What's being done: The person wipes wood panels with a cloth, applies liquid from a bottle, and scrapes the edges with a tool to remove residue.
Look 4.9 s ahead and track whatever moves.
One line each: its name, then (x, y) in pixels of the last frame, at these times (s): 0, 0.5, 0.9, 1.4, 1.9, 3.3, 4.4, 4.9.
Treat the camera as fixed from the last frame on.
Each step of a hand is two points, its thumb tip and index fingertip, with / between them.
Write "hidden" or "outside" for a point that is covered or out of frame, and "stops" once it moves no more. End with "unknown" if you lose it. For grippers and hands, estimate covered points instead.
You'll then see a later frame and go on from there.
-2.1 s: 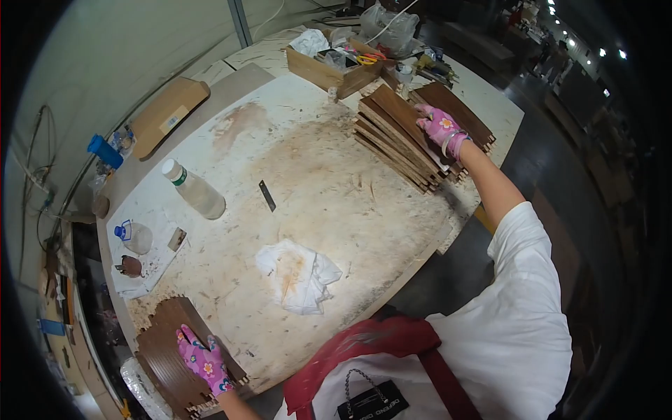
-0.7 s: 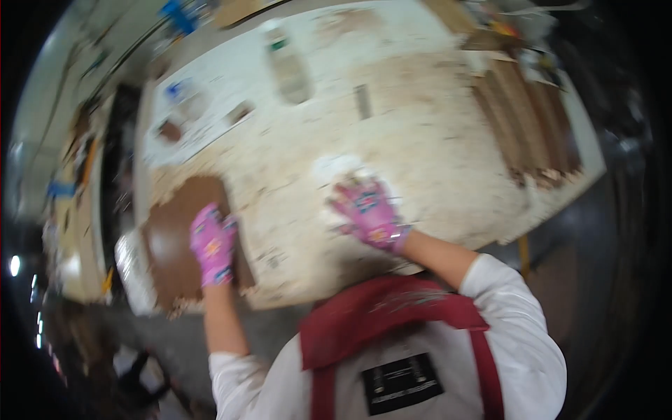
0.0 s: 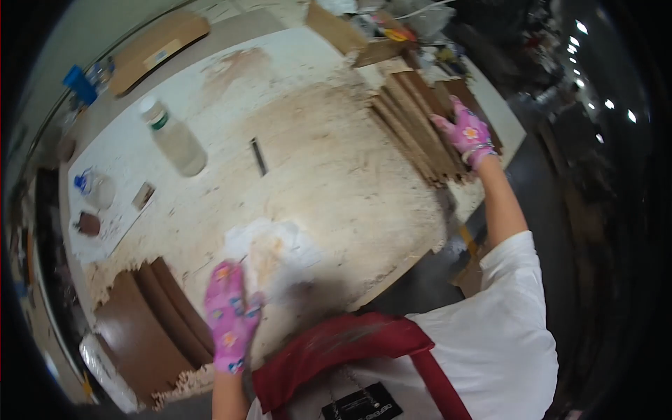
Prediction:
brown wood panel with dowels: (430, 113) (421, 92) (282, 233) (269, 238) (253, 240) (251, 246) (282, 234) (420, 111)
small sanding block: (144, 195) (144, 195) (144, 195) (156, 186) (145, 187) (176, 215) (134, 190) (136, 201)
left hand: (255, 296)/(238, 268) (277, 286)/(264, 258) (139, 212)/(139, 201) (158, 187)/(150, 183) (133, 177)/(140, 170) (181, 220)/(171, 195) (141, 191)/(133, 171) (118, 227)/(113, 212)
right hand: (436, 117)/(455, 99) (422, 117)/(426, 90) (281, 234)/(273, 213) (266, 246)/(267, 212) (246, 243)/(249, 219) (247, 260)/(248, 217) (281, 241)/(273, 211) (425, 131)/(443, 98)

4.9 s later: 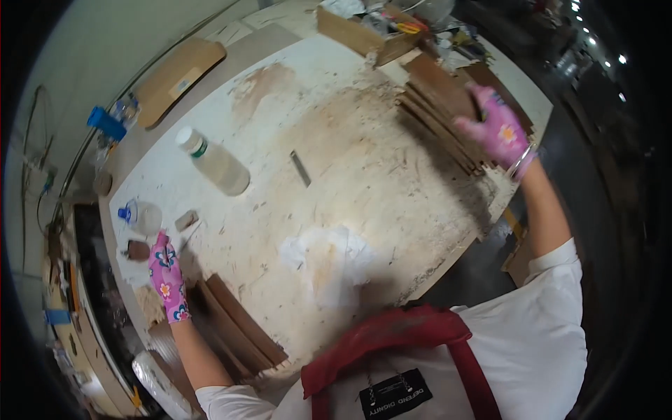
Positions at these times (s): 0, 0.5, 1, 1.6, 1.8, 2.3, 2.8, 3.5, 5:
stained white cloth: (329, 264) (329, 264) (329, 264) (309, 246) (321, 253) (361, 204) stops
brown wood panel with dowels: (449, 103) (465, 101) hidden hidden hidden hidden hidden hidden hidden
brown wood panel with dowels: hidden (222, 306) (225, 311) (260, 286) (284, 282) (288, 255) (256, 261) (214, 269) (306, 263)
dark metal scraper blade: (300, 168) (300, 168) (300, 168) (300, 168) (300, 168) (300, 168) (300, 168) (307, 149) (355, 277)
left hand: (169, 246)/(163, 233) (222, 311)/(202, 297) (218, 310)/(190, 292) (238, 276)/(227, 262) (260, 268)/(251, 256) (263, 248)/(249, 230) (260, 273)/(248, 265) (214, 276)/(210, 271) (320, 255)/(313, 234)
right hand: (457, 122)/(469, 86) (468, 108)/(474, 83) (432, 145)/(432, 109) (331, 255)/(320, 233) (341, 267)/(331, 241) (315, 287)/(310, 256) (322, 157)/(325, 154) (320, 145)/(317, 139) (372, 271)/(364, 254)

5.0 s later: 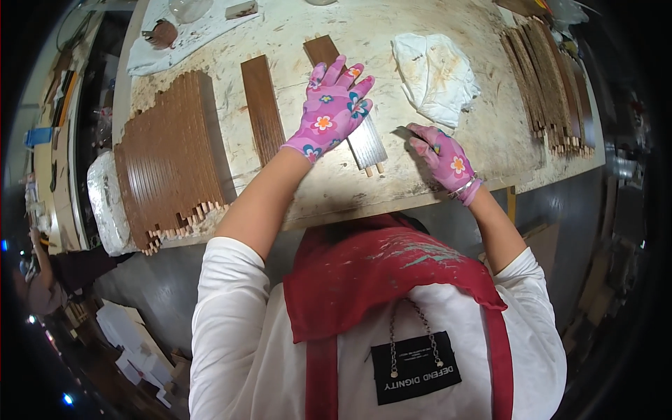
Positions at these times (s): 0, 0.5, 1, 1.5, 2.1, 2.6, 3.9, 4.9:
dark metal scraper blade: (404, 133) (388, 156) (384, 157) (383, 160) (378, 167) (375, 161) (375, 163) (376, 168)
right hand: (415, 144)/(411, 126) (387, 164)/(386, 156) (385, 164)/(366, 147) (387, 164)/(368, 151) (388, 166)/(368, 157) (387, 162)/(369, 153) (385, 164)/(366, 154) (388, 167)/(370, 158)

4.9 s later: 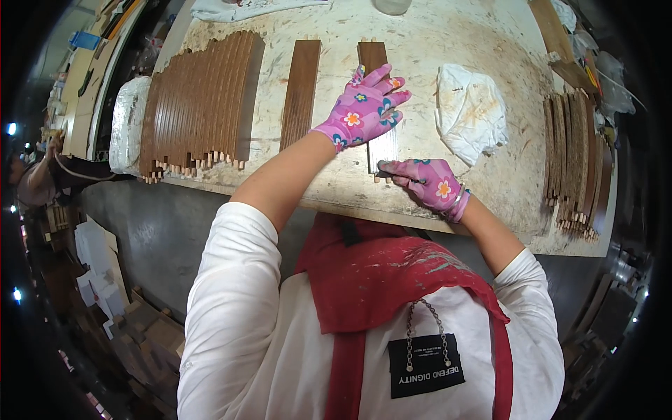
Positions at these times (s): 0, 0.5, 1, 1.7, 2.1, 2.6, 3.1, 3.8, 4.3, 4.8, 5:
dark metal scraper blade: (385, 173) (384, 169) (385, 168) (387, 168) (385, 172) (382, 168) (383, 167) (386, 161) (386, 165) (396, 159) (416, 158)
right hand: (398, 180)/(384, 166) (397, 178)/(383, 163) (396, 176)/(384, 163) (399, 177)/(384, 162) (398, 178)/(383, 163) (395, 174)/(378, 160) (396, 173)/(379, 159) (397, 172)/(381, 157) (398, 173)/(383, 158) (410, 166)/(398, 150) (430, 165)/(425, 154)

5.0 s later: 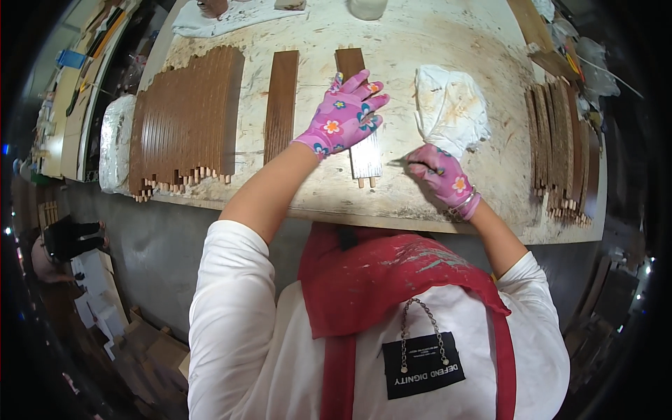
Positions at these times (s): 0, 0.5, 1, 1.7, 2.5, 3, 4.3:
dark metal scraper blade: (400, 161) (376, 170) (365, 177) (367, 169) (367, 167) (365, 175) (399, 139)
right hand: (415, 166)/(409, 156) (385, 175)/(370, 159) (376, 183)/(358, 170) (376, 181)/(356, 171) (377, 182)/(358, 171) (376, 181)/(357, 170) (404, 146)/(399, 149)

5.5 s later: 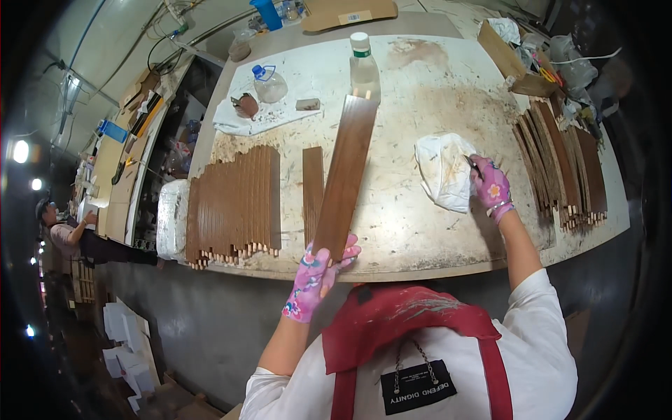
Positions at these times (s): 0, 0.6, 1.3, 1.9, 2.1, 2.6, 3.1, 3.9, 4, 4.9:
brown wood panel with dowels: (345, 176) (385, 202) (369, 186) (357, 179) (352, 179) (356, 186) (357, 196) (358, 193) (356, 192) (343, 180)
thin applicator stick: hidden hidden hidden hidden (251, 105) (297, 130) (315, 145) (294, 128) (284, 117) hidden
left hand: (325, 249)/(336, 230) (278, 142)/(298, 148) (253, 109)/(254, 108) (271, 120)/(272, 118) (262, 100)/(262, 101) (294, 124)/(293, 129) (313, 131)/(314, 135) (296, 115)/(296, 120) (280, 106)/(279, 108) (335, 202)/(356, 200)
right hand: (473, 171)/(473, 159) (386, 209)/(380, 201) (365, 184)/(362, 183) (358, 177)/(351, 175) (352, 184)/(349, 177) (354, 186)/(351, 184) (354, 197)/(352, 193) (356, 197)/(355, 194) (355, 196)/(353, 193) (385, 166)/(391, 144)

